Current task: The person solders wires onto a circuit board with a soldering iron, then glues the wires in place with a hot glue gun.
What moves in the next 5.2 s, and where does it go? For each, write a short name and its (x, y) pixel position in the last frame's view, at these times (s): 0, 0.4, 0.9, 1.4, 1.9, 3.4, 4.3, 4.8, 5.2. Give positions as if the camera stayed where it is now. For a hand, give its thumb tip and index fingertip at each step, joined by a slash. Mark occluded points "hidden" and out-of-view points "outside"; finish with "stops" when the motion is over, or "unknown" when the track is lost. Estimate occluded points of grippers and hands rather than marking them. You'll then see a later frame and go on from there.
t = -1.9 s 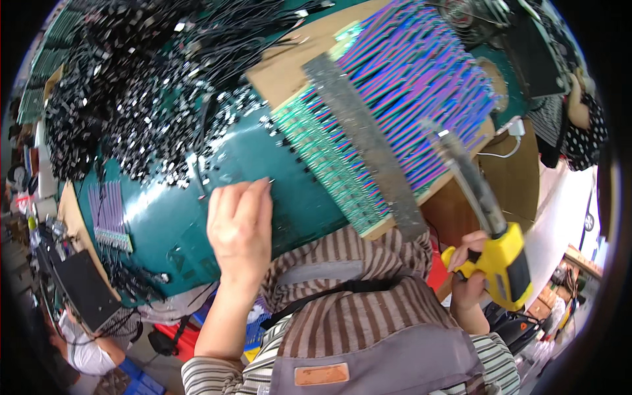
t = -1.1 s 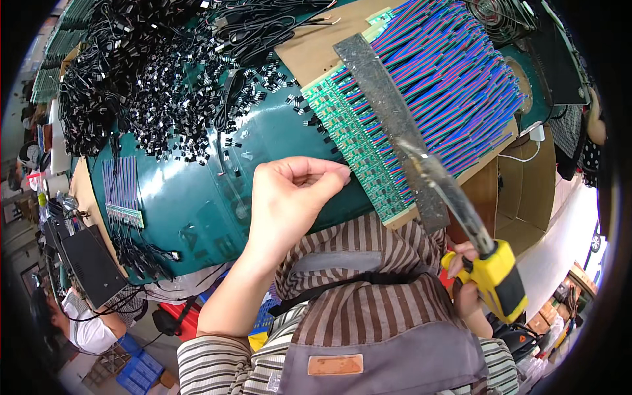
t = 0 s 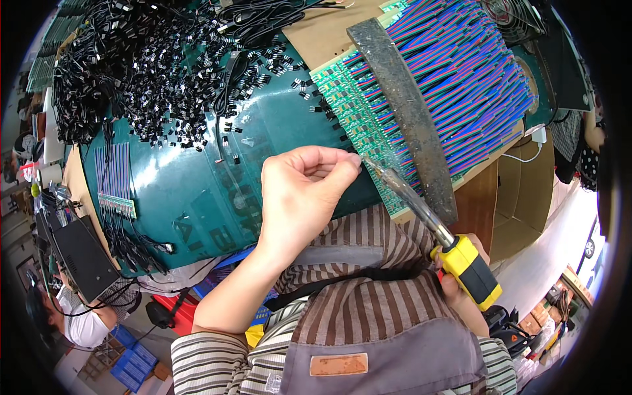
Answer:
yellow soldering gun: (452, 247) (466, 243) (462, 236) (462, 237) (464, 241) (462, 249) (464, 242) (463, 240) (459, 244)
small black component: hidden hidden hidden (291, 145) (365, 170) (364, 168) (361, 169) (361, 169) hidden
small black component: hidden hidden hidden hidden hidden hidden (251, 156) (369, 184) (365, 177)
left hand: (352, 158)/(349, 159) (352, 159)/(351, 158) (243, 133)/(232, 121) (283, 150)/(277, 143) (358, 175)/(356, 165) (360, 164)/(356, 167) (243, 161)/(235, 158) (365, 186)/(365, 178) (363, 177)/(361, 177)
right hand: (434, 284)/(443, 250) (445, 279)/(445, 257) (443, 265)/(441, 249) (446, 271)/(444, 253) (445, 278)/(444, 255) stops

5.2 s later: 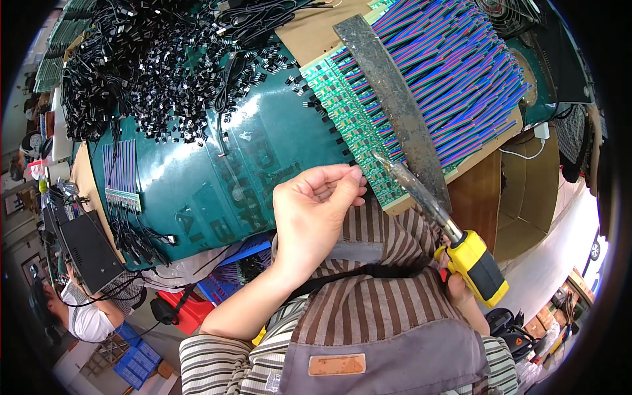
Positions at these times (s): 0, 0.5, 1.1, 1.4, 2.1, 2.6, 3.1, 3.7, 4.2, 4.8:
yellow soldering gun: (459, 241) (455, 246) (464, 250) (469, 243) (463, 245) (462, 244) (567, 213) (558, 218) (487, 248) (458, 252)
small black component: hidden hidden hidden hidden (262, 125) (317, 160) (303, 162) (325, 157) (335, 179) (367, 180)
left hand: (357, 169)/(357, 170) (355, 167)/(356, 169) (356, 168)/(356, 166) (356, 166)/(357, 166) (253, 126)/(246, 127) (309, 163)/(302, 161) (298, 162)/(295, 155) (317, 169)/(321, 156) (327, 188)/(322, 181) (358, 174)/(360, 173)
right hand: (442, 275)/(443, 253) (443, 278)/(446, 256) (446, 281)/(446, 263) (451, 278)/(447, 257) (445, 287)/(450, 257) (447, 276)/(448, 260) (551, 216)/(548, 195) (539, 252)/(533, 208) (459, 278)/(459, 251) (441, 284)/(445, 264)

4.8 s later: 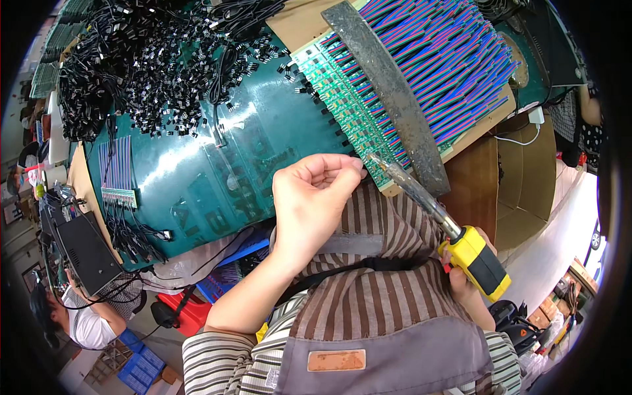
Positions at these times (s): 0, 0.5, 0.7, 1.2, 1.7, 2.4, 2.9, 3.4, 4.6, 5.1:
yellow soldering gun: (459, 237) (457, 239) (458, 240) (474, 232) (467, 237) (466, 239) (471, 241) (462, 242) (475, 242) (470, 243)
small black component: (362, 165) (362, 162) (361, 162) (367, 163) (353, 153) (353, 153) (353, 153) hidden hidden hidden
small black component: hidden hidden hidden hidden (229, 121) (280, 141) (371, 178) (368, 171) (373, 171) hidden
left hand: (353, 158)/(354, 159) (356, 157)/(356, 160) (356, 157)/(356, 159) (360, 167)/(358, 161) (226, 124)/(219, 125) (273, 151)/(272, 143) (361, 182)/(360, 178) (363, 169)/(361, 170) (368, 175)/(367, 172) (232, 103)/(216, 108)
right hand: (443, 271)/(447, 250) (445, 270)/(449, 248) (444, 273)/(448, 252) (463, 266)/(452, 247) (450, 271)/(447, 257) (446, 274)/(449, 253) (452, 275)/(453, 254) (451, 274)/(454, 253) (460, 281)/(461, 243) (455, 276)/(451, 259)

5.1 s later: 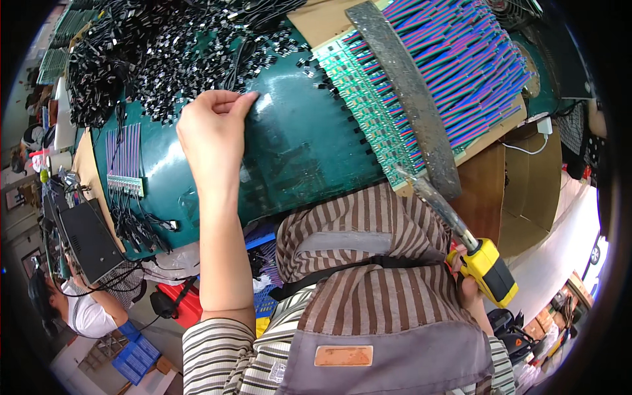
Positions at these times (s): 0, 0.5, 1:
yellow soldering gun: (475, 248) (467, 247) (563, 235)
small black component: (258, 95) (285, 105) (297, 140)
left hand: (250, 94)/(233, 98) (281, 109)/(277, 104) (289, 148)/(290, 141)
right hand: (459, 280)/(456, 263) (453, 277)/(456, 260) (540, 265)/(542, 217)

